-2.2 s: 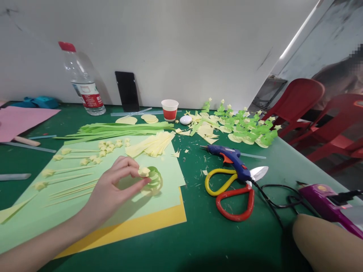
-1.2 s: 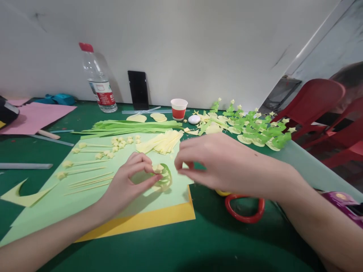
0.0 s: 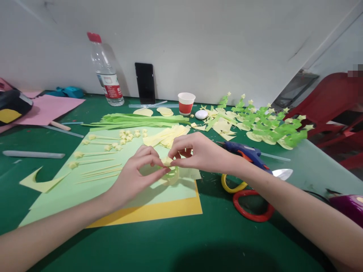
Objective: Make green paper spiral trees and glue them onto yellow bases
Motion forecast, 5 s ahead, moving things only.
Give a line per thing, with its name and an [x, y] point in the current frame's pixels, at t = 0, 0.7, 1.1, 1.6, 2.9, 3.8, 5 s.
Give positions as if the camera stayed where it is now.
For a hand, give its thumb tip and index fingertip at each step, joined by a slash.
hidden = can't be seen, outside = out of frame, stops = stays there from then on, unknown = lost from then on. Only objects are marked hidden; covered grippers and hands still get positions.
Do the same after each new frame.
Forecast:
green paper spiral tree with yellow star and base: [171, 171] [170, 170] [172, 164] [176, 159] stops
left hand: [167, 168]/[158, 176] [169, 166]/[165, 169] [161, 160]/[162, 161] [157, 157]/[159, 163] unknown
right hand: [172, 163]/[172, 167] [171, 162]/[173, 166] [174, 155]/[179, 159] [177, 150]/[178, 153] [176, 152]/[177, 156] [205, 157]/[198, 160] [189, 165]/[187, 167]

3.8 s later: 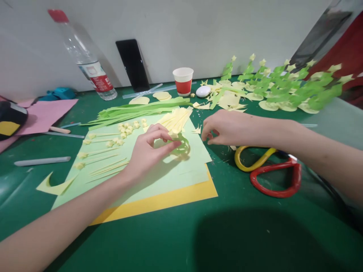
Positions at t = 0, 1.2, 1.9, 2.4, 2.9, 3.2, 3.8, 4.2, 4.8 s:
right hand: [212, 137]/[206, 142] [196, 148]/[194, 151] [197, 147]/[200, 152] unknown

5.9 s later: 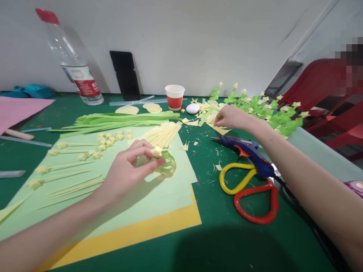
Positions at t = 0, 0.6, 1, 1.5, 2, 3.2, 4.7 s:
right hand: [209, 123]/[214, 125] [222, 112]/[218, 113] [207, 116]/[208, 130] [204, 111]/[204, 127] [203, 103]/[204, 126] [183, 124]/[184, 128] [165, 157]/[166, 163]

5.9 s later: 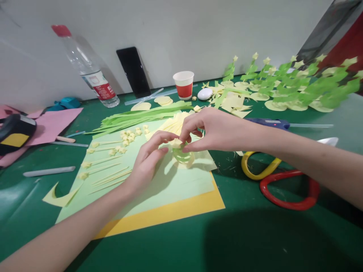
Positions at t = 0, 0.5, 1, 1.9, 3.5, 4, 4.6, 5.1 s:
left hand: [166, 148]/[178, 142] [168, 146]/[180, 135] [167, 142]/[175, 127] [166, 142]/[176, 128] unknown
right hand: [184, 151]/[181, 151] [185, 152]/[179, 143] [193, 143]/[182, 129] [181, 145]/[183, 148] [179, 150]/[191, 149] [179, 149]/[190, 151] [179, 151]/[187, 151] [182, 149]/[186, 150]

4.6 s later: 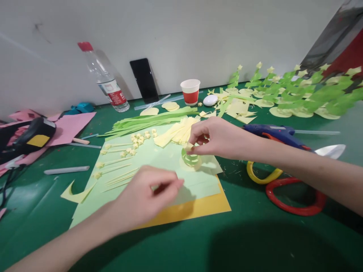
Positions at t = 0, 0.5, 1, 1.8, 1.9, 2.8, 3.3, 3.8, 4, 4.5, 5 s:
left hand: [179, 187]/[166, 217] [182, 150]/[179, 152] [184, 157]/[182, 156] [182, 156]/[184, 158] [182, 156]/[183, 158] [179, 153]/[181, 154] [181, 121]/[195, 133] [191, 119]/[194, 144] [191, 118]/[196, 145] [188, 114]/[206, 129] [183, 106]/[201, 120]
right hand: [187, 154]/[195, 154] [190, 152]/[194, 153] [189, 152]/[194, 154] [188, 151]/[190, 153] [188, 151]/[190, 153] [188, 153]/[189, 154] [188, 154]/[194, 155] [190, 157]/[194, 156] [191, 159]/[192, 153] [201, 146]/[196, 134] [196, 140]/[191, 135]

